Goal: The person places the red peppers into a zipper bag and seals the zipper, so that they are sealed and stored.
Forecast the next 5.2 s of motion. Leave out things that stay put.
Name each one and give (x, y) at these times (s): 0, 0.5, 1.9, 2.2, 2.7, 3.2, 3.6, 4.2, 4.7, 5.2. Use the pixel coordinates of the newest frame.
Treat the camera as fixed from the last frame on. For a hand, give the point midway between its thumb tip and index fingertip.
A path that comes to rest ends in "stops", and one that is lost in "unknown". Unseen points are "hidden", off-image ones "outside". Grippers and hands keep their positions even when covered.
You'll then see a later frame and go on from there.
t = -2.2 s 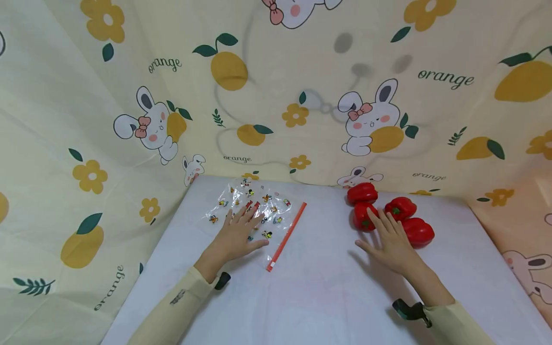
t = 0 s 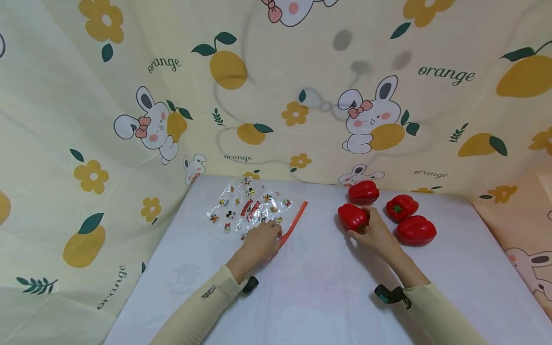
red bell pepper: (353, 217) (340, 220) (306, 221) (303, 224) (302, 226) (302, 228) (301, 227) (297, 221) (294, 219) (289, 218)
left hand: (286, 238) (281, 237) (284, 230) (285, 228) (286, 223) (285, 219) (287, 221) (289, 222) stops
right hand: (360, 221) (348, 222) (318, 225) (315, 226) (318, 227) (318, 230) (318, 229) (311, 222) (308, 220) (303, 220)

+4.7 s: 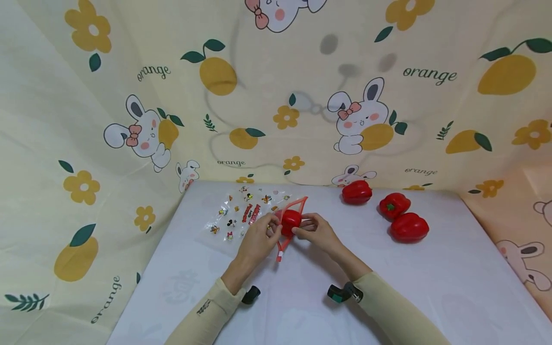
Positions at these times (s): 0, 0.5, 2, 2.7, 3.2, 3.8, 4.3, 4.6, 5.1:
red bell pepper: (288, 221) (284, 221) (274, 221) stops
right hand: (303, 222) (298, 222) (309, 224) (340, 227) (368, 224) (401, 214) (408, 212) (413, 213) (417, 218)

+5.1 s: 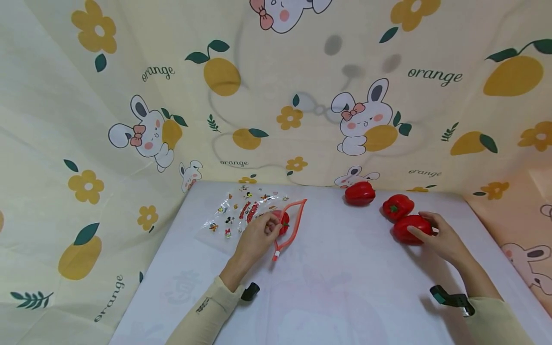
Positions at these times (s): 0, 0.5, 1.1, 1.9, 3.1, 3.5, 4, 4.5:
red bell pepper: (413, 229) (408, 232) (401, 234) (371, 230) (332, 232) (319, 232) (306, 233) (300, 233)
right hand: (420, 220) (420, 228) (415, 231) (384, 229) (344, 229) (331, 230) (318, 230) (314, 231)

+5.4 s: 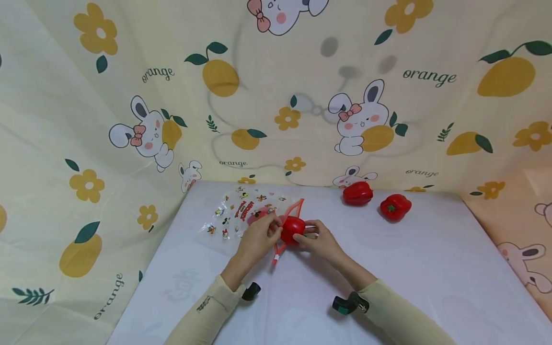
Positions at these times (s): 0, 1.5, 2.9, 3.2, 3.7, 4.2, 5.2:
red bell pepper: (261, 218) (255, 215) (249, 214) stops
red bell pepper: (292, 230) (284, 218) (278, 214) stops
right hand: (305, 229) (300, 220) (306, 222) (318, 222) (338, 220) (359, 215) (390, 200)

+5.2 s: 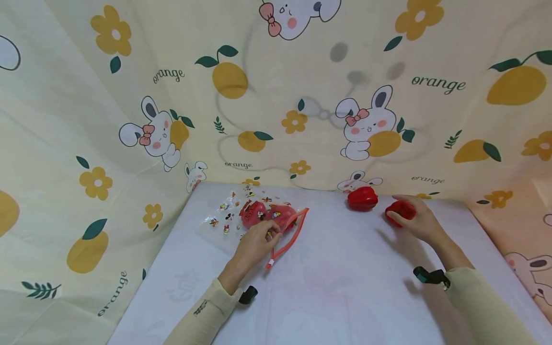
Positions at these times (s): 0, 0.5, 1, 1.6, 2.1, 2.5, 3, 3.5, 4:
red bell pepper: (400, 213) (400, 214) (400, 214) (398, 216) (395, 218) (387, 221) (370, 223) (353, 223) (335, 227)
right hand: (395, 205) (399, 206) (401, 210) (407, 218) (409, 220) (399, 222) (383, 224) (366, 226) (349, 231)

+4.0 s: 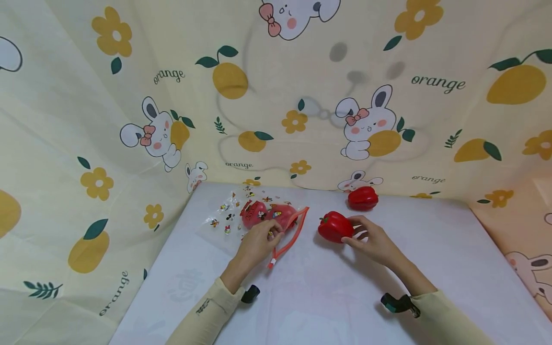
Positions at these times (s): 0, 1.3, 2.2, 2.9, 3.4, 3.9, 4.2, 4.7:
red bell pepper: (336, 227) (304, 238) (295, 240) (292, 240) (289, 240) (286, 240) stops
right hand: (350, 231) (317, 240) (309, 239) (306, 240) (304, 240) (301, 239) (299, 239) (297, 240)

